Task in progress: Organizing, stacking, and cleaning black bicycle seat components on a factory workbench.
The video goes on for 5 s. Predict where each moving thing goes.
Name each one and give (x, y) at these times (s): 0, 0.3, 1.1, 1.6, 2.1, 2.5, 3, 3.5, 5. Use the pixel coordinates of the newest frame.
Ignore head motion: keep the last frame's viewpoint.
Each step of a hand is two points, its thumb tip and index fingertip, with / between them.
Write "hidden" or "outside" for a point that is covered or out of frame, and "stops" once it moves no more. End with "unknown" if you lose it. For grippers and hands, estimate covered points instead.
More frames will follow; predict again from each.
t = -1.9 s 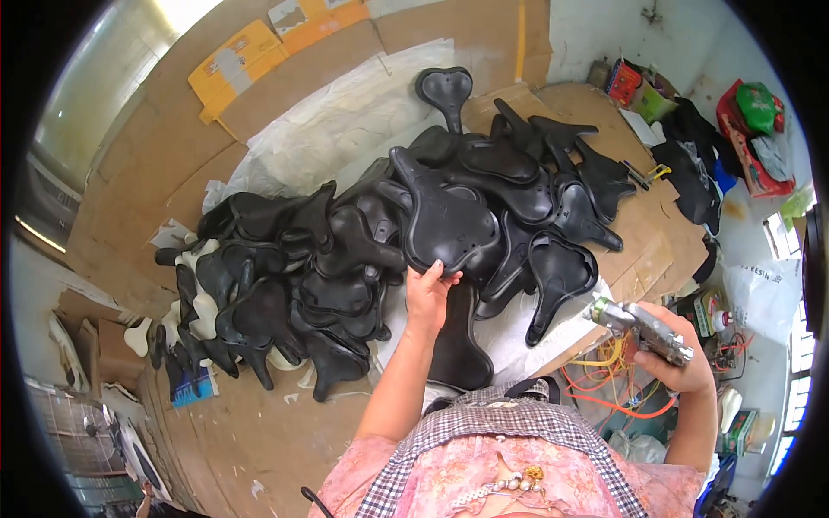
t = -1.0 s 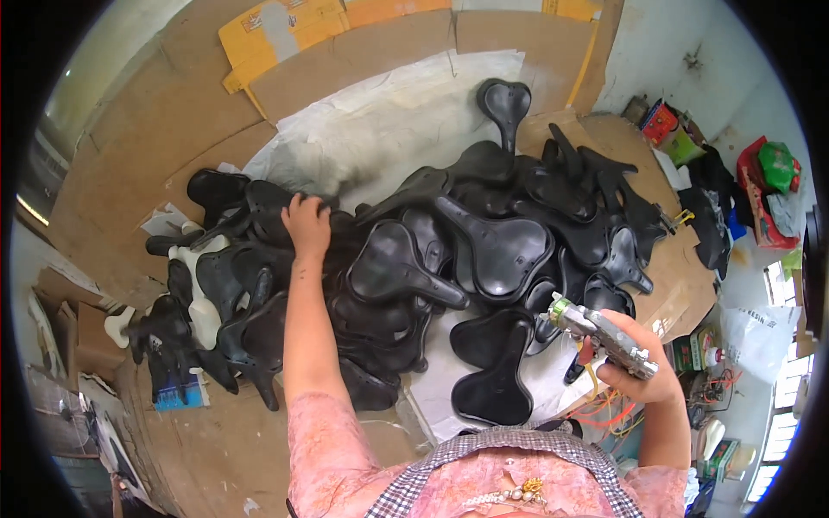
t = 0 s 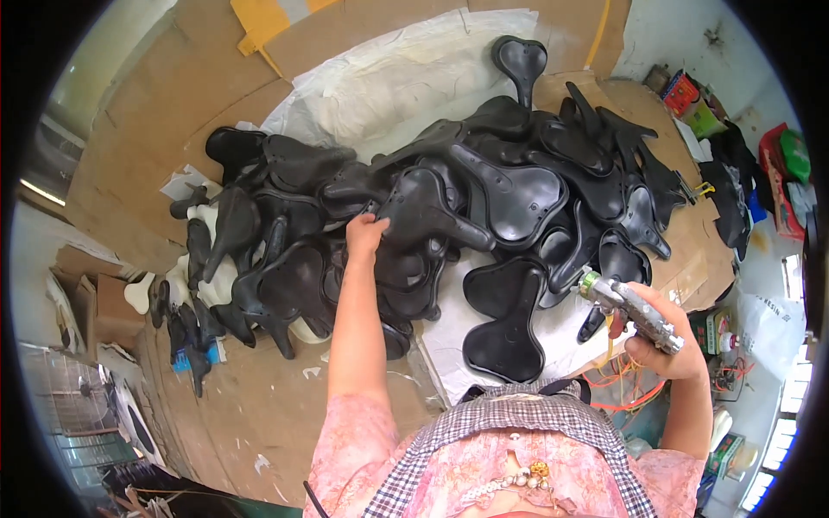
metal spray gun: (631, 310) (644, 316) (647, 336) (587, 342) (564, 358) (640, 333) (702, 296) (674, 268) (690, 349)
glossy black saddle shell: (516, 197) (516, 197) (516, 197) (516, 197) (516, 197) (516, 197) (513, 192) (257, 135) hidden
black saddle shell: (425, 214) (428, 203) (243, 164) hidden hidden hidden hidden hidden hidden
black saddle shell: (402, 265) (402, 265) (402, 265) (361, 248) (363, 273) (300, 273) hidden hidden hidden
black saddle shell: hidden hidden hidden hidden hidden hidden hidden (494, 241) (479, 251)
left hand: (384, 218)/(366, 215) (393, 222)/(378, 225) (253, 232)/(252, 222) (400, 282)/(393, 273) (326, 306)/(330, 295) (272, 318)/(281, 285) (496, 226)/(477, 223) (308, 188)/(328, 176) (441, 274)/(447, 282)
right hand: (626, 349)/(622, 290) (637, 354)/(636, 296) (640, 372)/(636, 320) (586, 375)/(575, 326) (563, 390)/(548, 345) (632, 371)/(632, 314) (695, 331)/(696, 272) (669, 302)/(668, 251) (670, 386)/(683, 327)

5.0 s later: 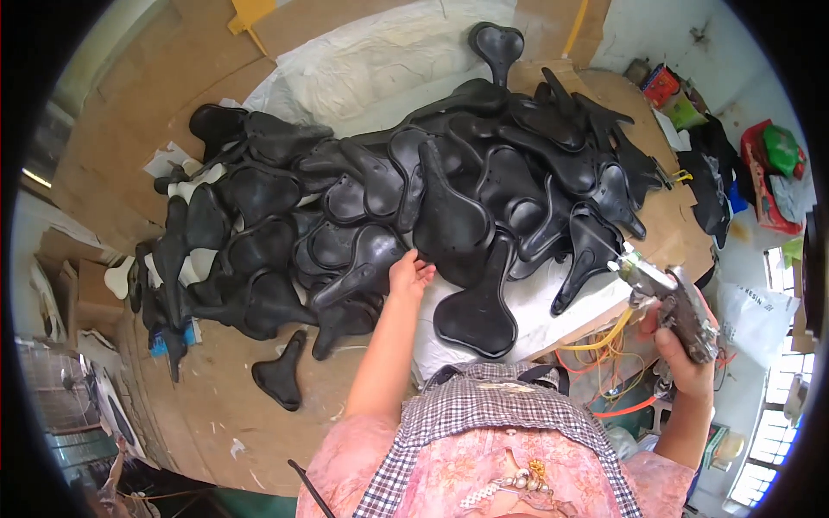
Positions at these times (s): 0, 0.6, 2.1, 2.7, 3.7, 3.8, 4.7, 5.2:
metal spray gun: (667, 302) (612, 284) (611, 261) (608, 288) (647, 351) (645, 352) (597, 308) (586, 281)
black saddle shell: (451, 220) (204, 87) hidden hidden hidden hidden hidden hidden
black saddle shell: hidden (437, 144) (387, 168) (220, 217) hidden hidden hidden hidden
black saddle shell: (478, 315) (478, 315) (478, 315) (478, 315) (428, 256) (415, 238) hidden hidden
black saddle shell: (471, 259) (471, 259) (471, 259) (471, 259) (471, 259) (471, 259) (272, 213) hidden
left hand: (413, 247)/(420, 255) (256, 171)/(276, 156) (362, 184)/(353, 181) (318, 238)/(318, 233) (412, 264)/(407, 249) (400, 255)/(399, 238) (264, 239)/(256, 224) (316, 201)/(309, 197)
right hand: (649, 339)/(658, 281) (609, 321)/(606, 267) (601, 293)/(599, 238) (600, 320)/(601, 269) (639, 377)/(648, 325) (634, 384)/(642, 332) (592, 341)/(588, 289) (583, 312)/(577, 265)

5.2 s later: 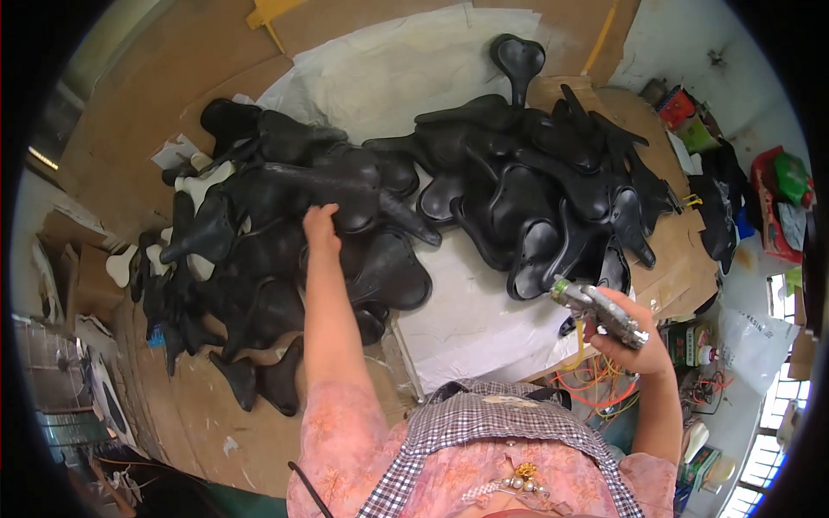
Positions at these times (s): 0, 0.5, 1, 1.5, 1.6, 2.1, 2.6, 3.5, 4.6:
metal spray gun: (600, 311) (568, 272) (583, 260) (577, 259) (574, 243) (567, 254) (555, 238) (580, 302) (708, 362)
black saddle shell: (337, 188) (355, 177) (374, 167) (364, 169) (365, 175) (391, 182) (370, 174) (283, 212) hidden
left hand: (331, 204)/(325, 200) (366, 192)/(367, 199) (371, 205)/(374, 207) (366, 186)/(365, 192) (344, 204)/(343, 208) (341, 190)/(342, 196) (399, 191)/(387, 161) (295, 263)/(284, 250) (606, 305)/(620, 278)
right hand: (594, 341)/(593, 294) (564, 301)/(561, 258) (580, 294)/(571, 242) (571, 289)/(563, 239) (570, 275)/(563, 224) (564, 278)/(561, 235) (553, 269)/(547, 222) (579, 333)/(568, 285) (702, 382)/(705, 349)

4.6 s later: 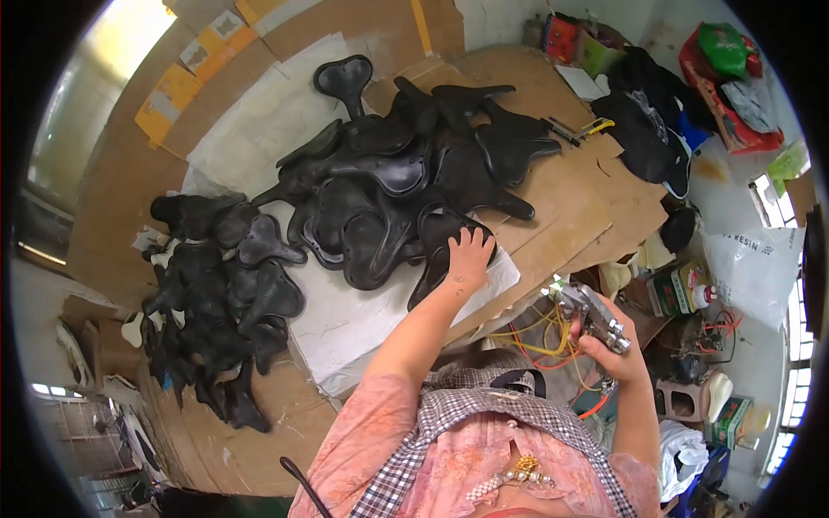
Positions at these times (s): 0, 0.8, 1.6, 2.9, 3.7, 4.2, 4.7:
metal spray gun: (589, 312) (539, 337) (543, 249) (544, 234) (588, 257) (540, 239) (559, 220)
black saddle shell: (451, 246) (317, 231) (199, 274) hidden hidden hidden hidden
black saddle shell: hidden hidden (406, 221) (389, 254) (399, 245) (201, 322) hidden
black saddle shell: hidden hidden hidden hidden (383, 205) (383, 205) (344, 208)
left hand: (483, 272)/(489, 239) (295, 261)/(281, 245) (365, 246)/(374, 251) (366, 262)/(368, 258) (379, 257)/(376, 248) (198, 328)/(202, 330) (315, 232)/(309, 232)
right hand: (581, 342)/(583, 294) (542, 368)/(524, 323) (546, 287)/(529, 232) (555, 276)/(526, 227) (590, 293)/(575, 243) (547, 266)/(520, 225) (560, 253)/(542, 205)

